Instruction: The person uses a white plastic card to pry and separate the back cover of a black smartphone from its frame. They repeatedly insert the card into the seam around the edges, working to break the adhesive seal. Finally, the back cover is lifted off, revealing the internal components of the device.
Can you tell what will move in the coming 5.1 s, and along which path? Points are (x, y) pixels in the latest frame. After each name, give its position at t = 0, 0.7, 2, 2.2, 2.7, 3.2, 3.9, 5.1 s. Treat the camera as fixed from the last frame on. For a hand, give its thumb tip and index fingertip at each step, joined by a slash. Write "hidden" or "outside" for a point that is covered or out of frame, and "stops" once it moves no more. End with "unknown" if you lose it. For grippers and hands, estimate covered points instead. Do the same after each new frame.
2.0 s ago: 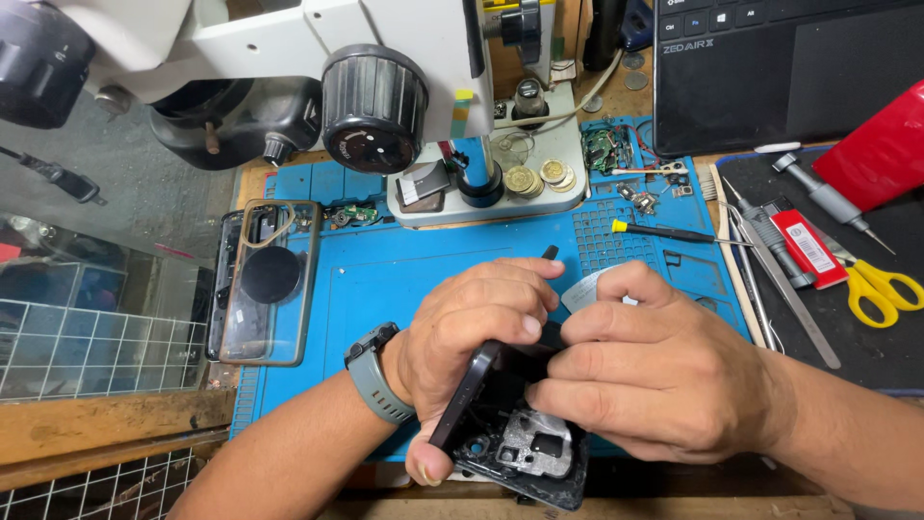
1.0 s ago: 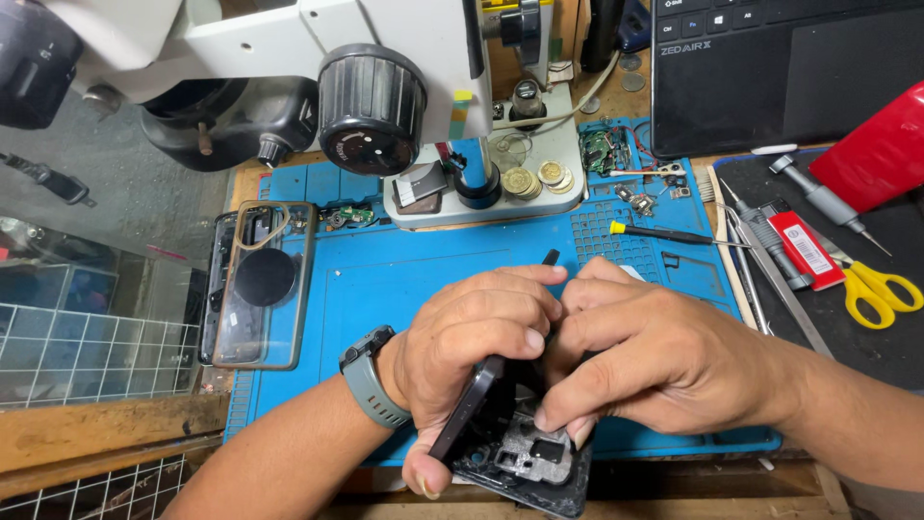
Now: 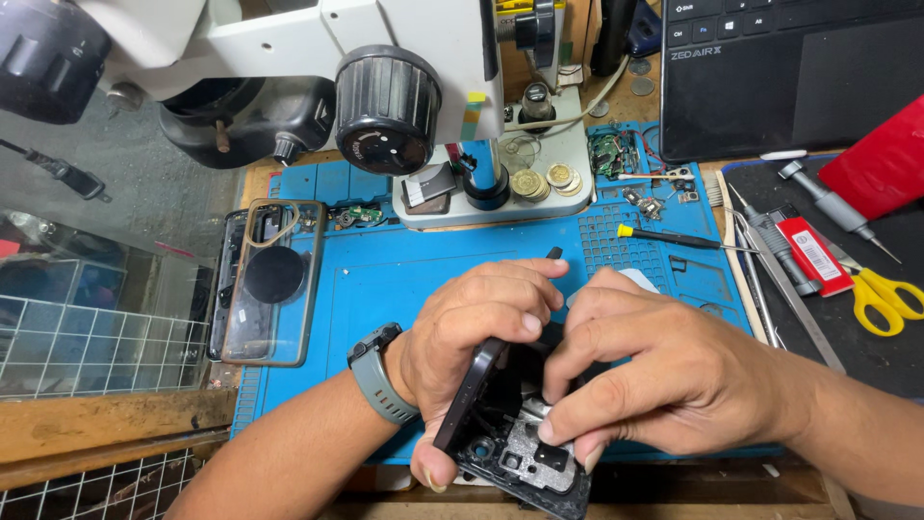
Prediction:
black smartphone body: (487, 374) (488, 369) (490, 370) (492, 371) (496, 380) (493, 371) (498, 390) (475, 340)
black phone back cover: (540, 455) (541, 445) (545, 443) (545, 437) (549, 443) (552, 441) (559, 456) (534, 413)
left hand: (433, 502)/(527, 324) (455, 510)/(520, 323) (463, 500)/(519, 332) (469, 503)/(522, 334) (468, 514)/(532, 345) (468, 506)/(525, 335) outside/(528, 347) (490, 385)/(496, 284)
right hand: (584, 478)/(559, 440) (573, 432)/(566, 419) (587, 443)/(564, 416) (576, 431)/(571, 412) (561, 401)/(554, 380) (557, 412)/(548, 389) (564, 407)/(548, 392) (524, 394)/(509, 369)

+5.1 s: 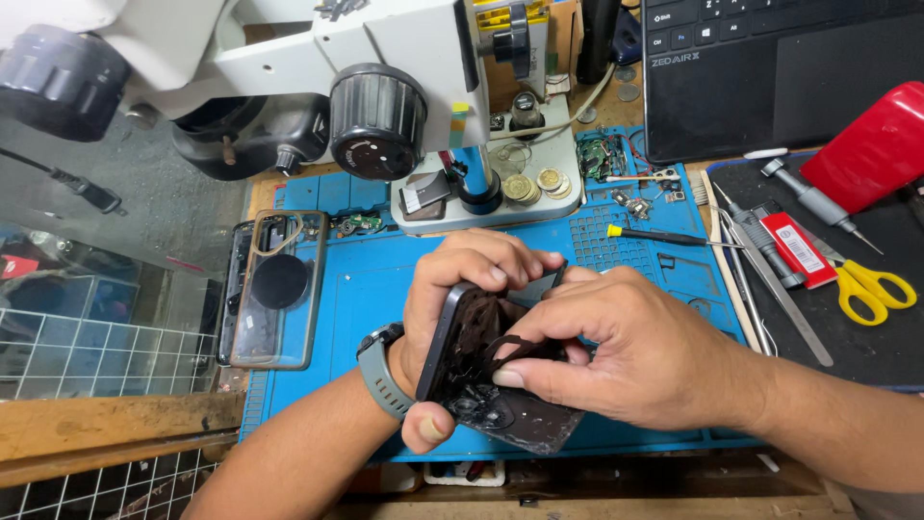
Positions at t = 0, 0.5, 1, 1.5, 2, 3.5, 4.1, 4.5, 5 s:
black smartphone body: (474, 335) (472, 303) (470, 297) (473, 286) (482, 270) (491, 271) (488, 271) (495, 270) (502, 276)
black phone back cover: (531, 404) (519, 378) (515, 372) (509, 350) (515, 327) (495, 333) (510, 361) (501, 341) (501, 355)
left hand: (488, 377)/(492, 283) (437, 385)/(480, 253) (434, 376)/(477, 241) (420, 354)/(479, 228) (401, 309)/(495, 191) (378, 220)/(486, 190) (383, 220)/(506, 212) (400, 214)/(510, 209) (399, 211)/(500, 205)
right hand: (522, 388)/(508, 365) (507, 363)/(513, 351) (502, 350)/(504, 344) (501, 300)/(515, 305) (508, 290)/(514, 276) (532, 368)/(518, 341) (513, 501)/(484, 319) (537, 430)/(513, 308) (510, 327)/(519, 239)

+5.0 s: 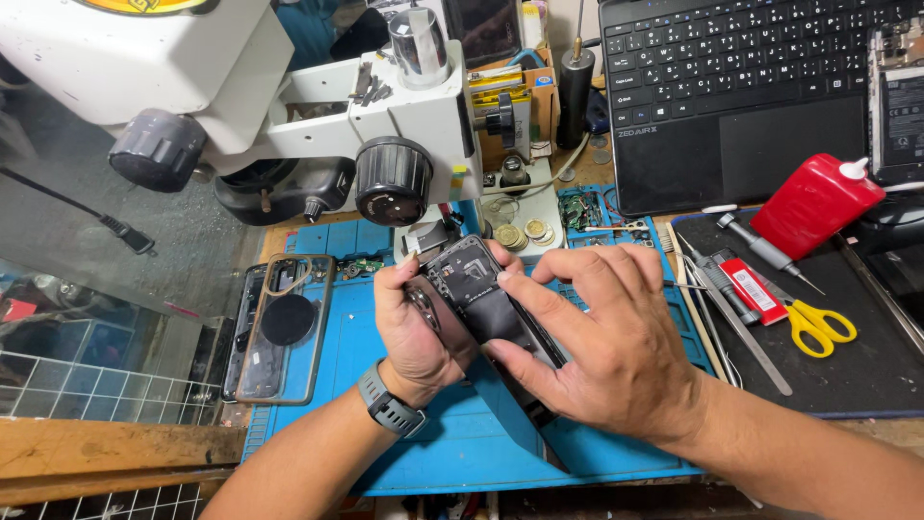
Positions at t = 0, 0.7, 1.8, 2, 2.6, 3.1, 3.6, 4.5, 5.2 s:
black smartphone body: (494, 309) (503, 317) (498, 335) (498, 339) (500, 340) (506, 348) (469, 290) (506, 310) (537, 349)
black phone back cover: (494, 381) (510, 384) (524, 408) (524, 411) (529, 413) (537, 423) (505, 333) (556, 347) (585, 358)
left hand: (407, 255)/(493, 251) (416, 293)/(505, 267) (425, 331)/(509, 276) (425, 335)/(512, 277) (427, 344)/(511, 280) (429, 357)/(523, 284) (404, 274)/(484, 242) (437, 299)/(512, 231) (531, 348)/(529, 218)
right hand: (501, 353)/(507, 277) (513, 356)/(513, 296) (505, 354)/(487, 284) (514, 356)/(493, 291) (499, 355)/(501, 287) (498, 359)/(521, 268) (517, 384)/(545, 337) (563, 364)/(558, 356) (583, 344)/(564, 336)

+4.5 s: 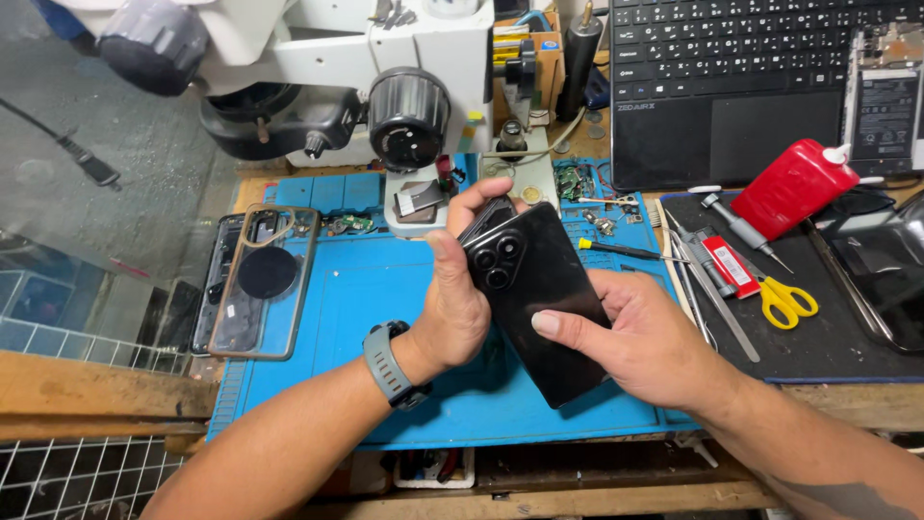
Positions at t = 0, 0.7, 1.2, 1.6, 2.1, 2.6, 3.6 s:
black smartphone body: (498, 260) (527, 299) (540, 317) (544, 319) (543, 315) (523, 297) (519, 297)
black phone back cover: (541, 303) (571, 313) (593, 312) (606, 319) (623, 333) (685, 301) (626, 279)
left hand: (434, 236)/(508, 185) (525, 293)/(528, 171) (550, 335)/(552, 178) (547, 347)/(565, 186) (547, 344)/(566, 186) (514, 311)/(529, 174) (516, 293)/(537, 220)
right hand: (544, 323)/(538, 317) (567, 302)/(548, 296) (593, 286)/(569, 290) (602, 297)/(576, 300) (615, 300)/(589, 308) (690, 275)/(650, 259) (635, 316)/(610, 267)

